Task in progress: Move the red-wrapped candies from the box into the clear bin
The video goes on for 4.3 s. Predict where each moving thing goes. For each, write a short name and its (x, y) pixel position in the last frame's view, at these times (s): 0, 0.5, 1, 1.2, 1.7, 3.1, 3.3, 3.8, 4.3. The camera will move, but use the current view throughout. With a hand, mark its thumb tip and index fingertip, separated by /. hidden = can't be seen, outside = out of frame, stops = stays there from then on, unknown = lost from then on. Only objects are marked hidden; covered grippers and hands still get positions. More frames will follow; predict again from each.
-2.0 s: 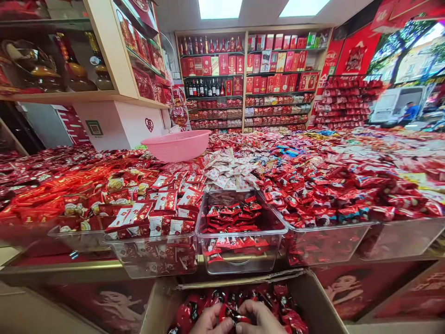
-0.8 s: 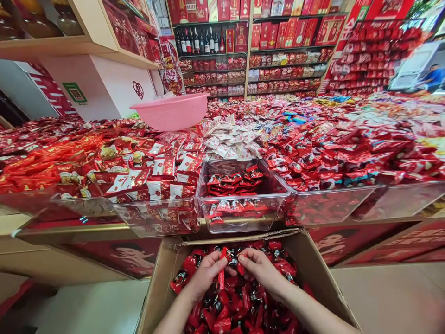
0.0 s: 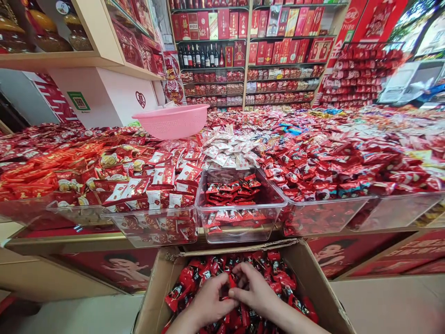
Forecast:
left hand: (236, 299)/(236, 296) (224, 296)/(230, 287) (222, 297)/(229, 277) (222, 296)/(229, 276) (224, 295)/(228, 276) (228, 293)/(229, 276) (232, 300)/(233, 278) (230, 289)/(226, 271) (229, 282)/(227, 278)
right hand: (234, 293)/(234, 277) (247, 276)/(238, 281) (214, 177)/(215, 179) (215, 180)/(215, 183) (214, 186)/(217, 186) (214, 299)/(215, 305) (234, 291)/(222, 275) (235, 280)/(232, 281) (234, 276)/(238, 284)

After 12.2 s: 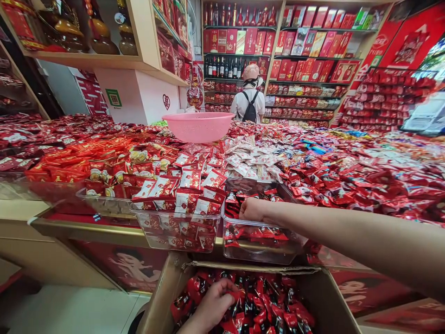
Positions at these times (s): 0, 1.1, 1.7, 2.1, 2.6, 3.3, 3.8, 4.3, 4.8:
red-wrapped candy: (236, 294) (239, 294) (251, 205) hidden hidden hidden hidden hidden hidden
red-wrapped candy: hidden hidden (235, 292) (235, 300) stops

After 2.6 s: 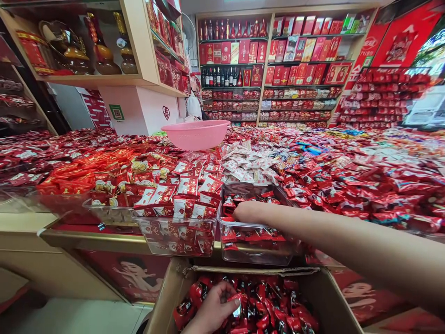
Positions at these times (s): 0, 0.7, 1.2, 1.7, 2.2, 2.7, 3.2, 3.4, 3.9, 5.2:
red-wrapped candy: (236, 305) (238, 307) (238, 308) (237, 307) (239, 306) (237, 302) (248, 302) (250, 294) (250, 302) hidden
left hand: (240, 301)/(236, 297) (242, 301)/(237, 297) (240, 303)/(237, 299) (241, 305)/(236, 300) (241, 303)/(236, 299) (240, 299)/(237, 294) (245, 294)/(242, 294) (242, 289)/(242, 290) (246, 299)/(245, 294) (229, 310)/(231, 298)
right hand: (241, 225)/(240, 225) (251, 207)/(247, 201) (246, 220)/(246, 219) (239, 214)/(244, 219) (241, 221)/(240, 217) (238, 221)/(241, 216) (255, 316)/(259, 316) (260, 302)/(264, 308) (260, 312)/(257, 307) (250, 199)/(248, 198)

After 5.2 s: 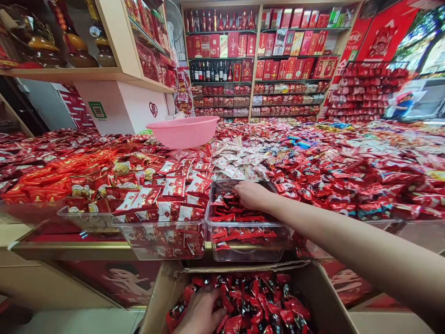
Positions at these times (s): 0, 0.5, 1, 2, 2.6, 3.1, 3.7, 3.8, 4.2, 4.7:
red-wrapped candy: hidden hidden (231, 302) (237, 285) (238, 290) (245, 328) hidden hidden hidden hidden
red-wrapped candy: hidden hidden hidden hidden hidden (224, 321) (222, 309) (222, 309) (223, 296) (223, 296)
left hand: (222, 311)/(224, 298) outside/(229, 318) (231, 294)/(229, 291) (228, 282)/(226, 285) (229, 286)/(226, 287) (219, 275)/(224, 284) (228, 296)/(226, 293) (228, 296)/(226, 293) (228, 308)/(228, 291) (236, 306)/(228, 288)
right hand: (240, 197)/(239, 197) (233, 219)/(233, 222) unknown

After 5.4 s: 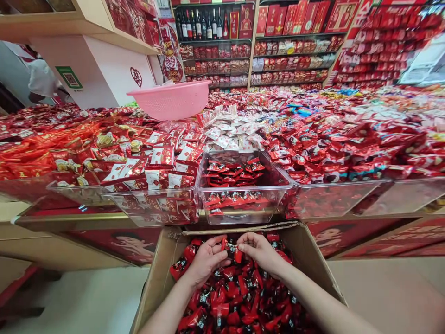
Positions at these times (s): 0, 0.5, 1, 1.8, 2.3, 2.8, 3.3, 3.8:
red-wrapped candy: (232, 250) (231, 253) (239, 208) hidden hidden hidden hidden hidden
left hand: (228, 251)/(227, 237) (230, 259)/(227, 256) (222, 286)/(226, 263) (219, 284)/(221, 273) (223, 258)/(222, 258) (220, 242)/(220, 249) (221, 244)/(222, 242) (225, 249)/(221, 242)
right hand: (238, 245)/(239, 245) (237, 262)/(230, 247) (254, 219)/(248, 218) (245, 165)/(244, 168) (225, 271)/(222, 267) (229, 256)/(229, 259) (234, 243)/(232, 243) (236, 266)/(228, 257)

